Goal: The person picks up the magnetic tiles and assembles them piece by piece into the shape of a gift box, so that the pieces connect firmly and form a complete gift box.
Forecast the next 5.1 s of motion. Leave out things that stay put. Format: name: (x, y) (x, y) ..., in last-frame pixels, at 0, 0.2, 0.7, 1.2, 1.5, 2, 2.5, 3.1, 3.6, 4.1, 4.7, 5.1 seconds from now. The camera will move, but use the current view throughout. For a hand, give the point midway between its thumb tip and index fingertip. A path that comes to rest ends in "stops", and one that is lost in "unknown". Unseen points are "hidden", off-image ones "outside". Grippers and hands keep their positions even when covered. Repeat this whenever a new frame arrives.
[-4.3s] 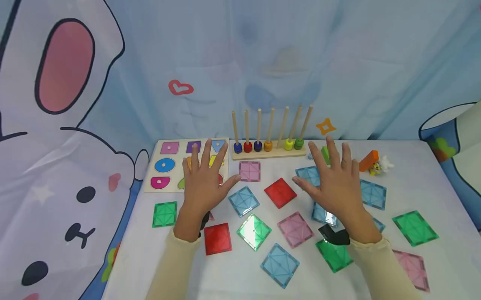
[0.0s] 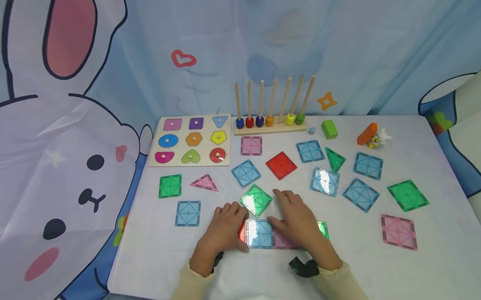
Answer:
green square magnetic tile: (256, 200) (254, 200) (299, 200) (313, 207) stops
blue square magnetic tile: (325, 182) (325, 182) (325, 182) (326, 181) (325, 180) (281, 204) (285, 207) stops
blue square magnetic tile: (246, 173) (246, 173) (246, 173) (246, 173) (246, 173) (246, 173) (247, 174) (259, 205) stops
blue square magnetic tile: (188, 213) (188, 213) (188, 213) (188, 213) (188, 213) (188, 213) (188, 213) (188, 213) (191, 213) (202, 215) (235, 204) (236, 204)
left hand: (255, 233) (256, 232) (256, 233) (256, 232) (256, 233) (256, 232) (254, 182) (266, 208) (206, 214) (212, 216) (244, 201) (248, 207)
right hand: (278, 206) (259, 201) (300, 204) (322, 190) (329, 181) (286, 207) (305, 225) (312, 230) (312, 230) (312, 229) (312, 228) (318, 223)

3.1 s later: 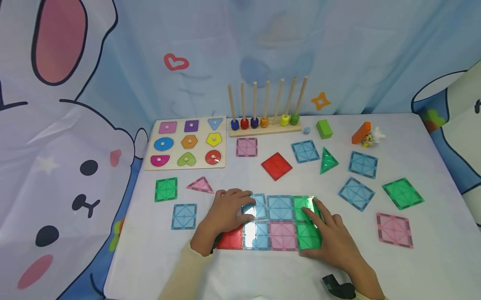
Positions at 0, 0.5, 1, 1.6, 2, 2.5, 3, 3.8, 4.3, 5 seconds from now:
blue square magnetic tile: (184, 217) (186, 216) (198, 218) (230, 205) (232, 206) (234, 208) (236, 210) (235, 209) (235, 209) (242, 205)
red square magnetic tile: (277, 166) (277, 166) (277, 166) (277, 166) (277, 166) (277, 166) (274, 168) (284, 184) stops
pink square magnetic tile: (247, 147) (247, 147) (247, 147) (247, 147) (247, 147) (247, 147) (247, 147) (247, 147) (250, 151) (260, 181)
left hand: (261, 209) (202, 216) (208, 218) (240, 203) (244, 208) (249, 213) (251, 214) (250, 191) (260, 172) (261, 211)
right hand: (308, 231) (307, 230) (308, 229) (307, 229) (314, 223) (336, 194) (280, 172) (306, 214) (310, 235) (308, 229)

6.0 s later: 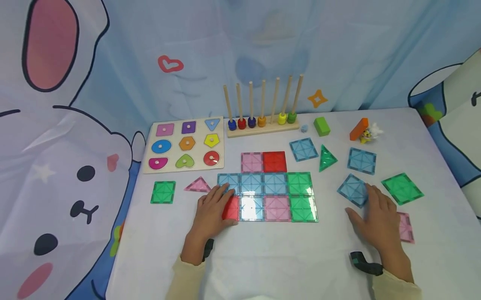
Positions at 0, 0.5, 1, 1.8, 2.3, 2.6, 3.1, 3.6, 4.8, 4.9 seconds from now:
green square magnetic tile: (303, 208) (303, 208) (303, 208) (303, 208) (303, 208) (303, 208) (303, 208) (303, 208) (293, 205) (293, 205)
green square magnetic tile: (300, 183) (300, 183) (300, 183) (300, 183) (300, 183) (300, 183) (300, 183) (300, 183) (291, 180) (290, 180)
blue square magnetic tile: (355, 190) (353, 194) (282, 237) stops
green square magnetic tile: (163, 192) (163, 192) (163, 192) (167, 190) (172, 202) (240, 225) (250, 234) stops
left hand: (241, 205) (242, 206) (242, 205) (185, 186) (184, 203) (246, 226) (262, 233) (269, 219) (272, 219) (271, 214)
right hand: (365, 197) (364, 196) (291, 241) (306, 229) (310, 223) (312, 219) (313, 218) (316, 213) (298, 196) (298, 196)

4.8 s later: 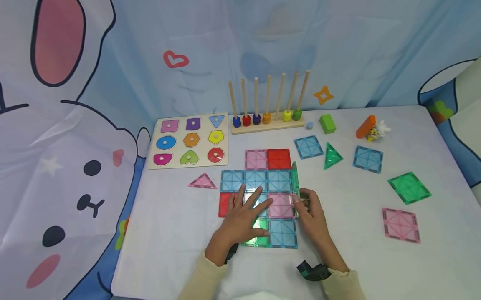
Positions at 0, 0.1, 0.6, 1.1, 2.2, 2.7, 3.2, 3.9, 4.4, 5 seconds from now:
red square magnetic tile: (226, 204) (226, 204) (226, 204) (226, 204) (233, 205) (234, 203) (242, 199) stops
blue square magnetic tile: (233, 181) (233, 181) (233, 181) (233, 181) (233, 181) (234, 179) (242, 175) stops
blue square magnetic tile: (283, 233) (283, 233) (283, 233) (283, 233) (283, 233) (283, 233) (283, 233) (283, 234) (284, 216) (284, 217)
green square magnetic tile: (257, 233) (257, 233) (257, 233) (257, 233) (257, 233) (257, 233) (257, 233) (260, 224) (262, 216) (256, 217)
left hand: (277, 216) (275, 212) (277, 160) (281, 157) (233, 196) (233, 191) (253, 190) (287, 232) (277, 216) (251, 205)
right hand: (303, 194) (303, 194) (304, 195) (306, 195) (308, 197) (307, 197) (307, 196) (306, 196) (307, 196) (415, 223)

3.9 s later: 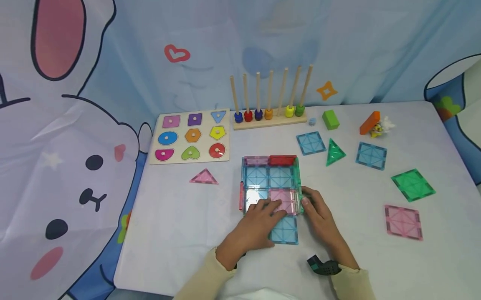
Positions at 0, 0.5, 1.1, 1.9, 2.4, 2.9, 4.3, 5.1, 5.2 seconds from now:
blue square magnetic tile: (284, 230) (286, 213) stops
pink square magnetic tile: (404, 223) (404, 223) (404, 221) (287, 168) (283, 169) stops
green square magnetic tile: (413, 185) (413, 185) (413, 185) (413, 185) (413, 185) hidden (286, 197) stops
blue square magnetic tile: (371, 156) (371, 156) (371, 156) (371, 156) (371, 156) (371, 156) (371, 156) (382, 166) (382, 167)
left hand: (288, 229) (278, 213) (252, 202) (254, 198) stops
right hand: (308, 193) (308, 193) (418, 221) (295, 169) (290, 169) unknown

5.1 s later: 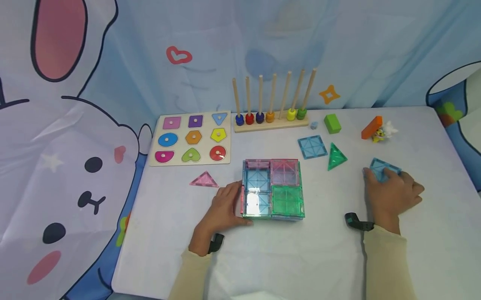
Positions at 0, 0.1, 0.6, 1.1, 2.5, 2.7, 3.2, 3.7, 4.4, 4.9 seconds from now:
blue square magnetic tile: (384, 171) (384, 172) (346, 165) (254, 172) stops
blue square magnetic tile: (313, 147) (313, 147) (313, 147) (313, 147) (313, 147) (310, 147) (313, 143) (258, 200) stops
green triangular magnetic tile: (336, 157) (336, 157) (336, 157) (336, 157) (336, 157) (336, 157) (336, 157) (336, 157) (337, 155) (326, 162)
right hand: (390, 168) (391, 171) (349, 162) (257, 172) (291, 154) (316, 141) (317, 147) (264, 207) (345, 152) (334, 156)

